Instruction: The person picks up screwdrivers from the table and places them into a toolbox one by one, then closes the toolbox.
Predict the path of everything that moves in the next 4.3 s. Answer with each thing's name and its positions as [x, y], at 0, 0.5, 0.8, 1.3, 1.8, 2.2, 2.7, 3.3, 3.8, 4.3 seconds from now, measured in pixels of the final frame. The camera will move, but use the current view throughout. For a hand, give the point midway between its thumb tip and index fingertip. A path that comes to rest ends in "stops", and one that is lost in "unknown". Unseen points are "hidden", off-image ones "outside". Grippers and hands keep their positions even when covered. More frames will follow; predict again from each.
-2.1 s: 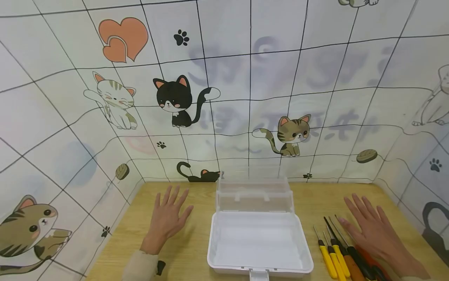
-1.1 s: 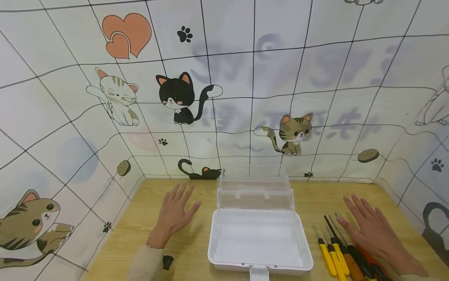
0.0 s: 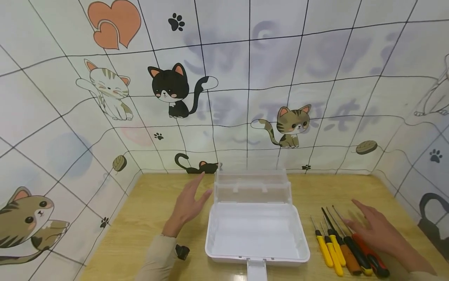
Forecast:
left hand: [210, 182] [215, 181] [218, 180] [224, 178] [226, 177] stops
right hand: [351, 210] [357, 215] [358, 216] [358, 223] [359, 226] [357, 227] [355, 230] stops

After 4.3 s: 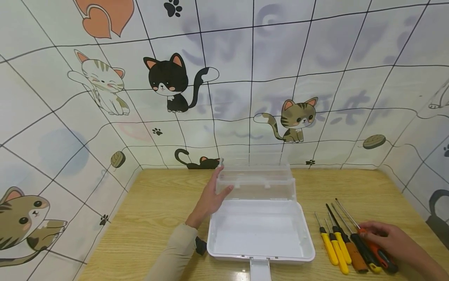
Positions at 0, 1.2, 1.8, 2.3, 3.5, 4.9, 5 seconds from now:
red and black handled screwdriver: [363, 232] [367, 224] [369, 223] [367, 220] [348, 202] [322, 181] [321, 180]
right hand: [361, 229] [365, 222] [365, 219] [365, 216] [349, 200] [323, 179] [322, 178]

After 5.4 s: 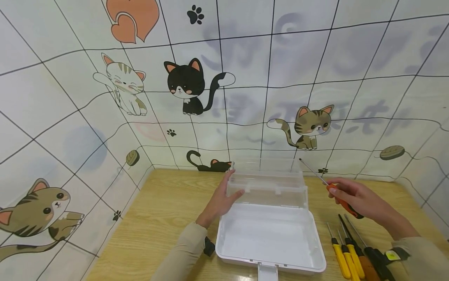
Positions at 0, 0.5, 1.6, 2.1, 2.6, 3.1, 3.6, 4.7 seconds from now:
red and black handled screwdriver: [331, 188] [325, 187] [308, 194] [299, 202] [287, 213] [278, 224] [272, 235] [270, 250]
right hand: [332, 186] [325, 187] [308, 195] [299, 203] [288, 215] [280, 228] [272, 240] [271, 253]

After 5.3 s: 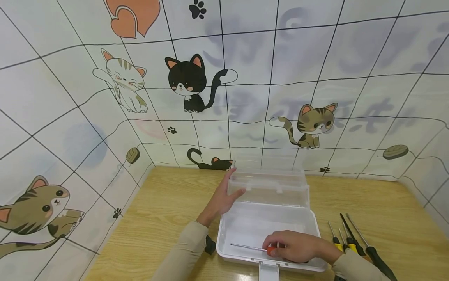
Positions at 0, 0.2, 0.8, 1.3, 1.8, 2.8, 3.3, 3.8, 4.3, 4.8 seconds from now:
right hand: [270, 252] [269, 252] [268, 255] [268, 255] [270, 254] [270, 256] [270, 254] [272, 251] [280, 245] [289, 243]

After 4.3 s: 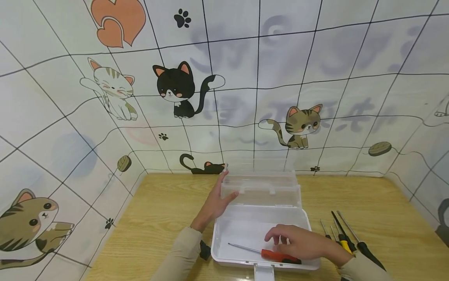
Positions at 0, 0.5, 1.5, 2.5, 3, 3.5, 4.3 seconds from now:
right hand: [273, 246] [281, 243] [307, 230] [336, 227] [349, 226] [359, 227] [364, 238]

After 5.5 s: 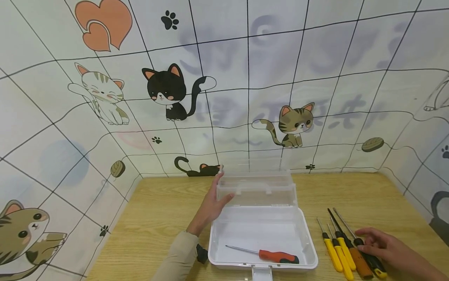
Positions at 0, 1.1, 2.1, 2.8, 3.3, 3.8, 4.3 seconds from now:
black screwdriver with yellow end cap: [358, 242] [361, 240] [363, 234] [366, 228] [366, 221] [366, 219] [365, 217]
right hand: [358, 238] [361, 238] [363, 232] [366, 226] [369, 218] [367, 216] [366, 213]

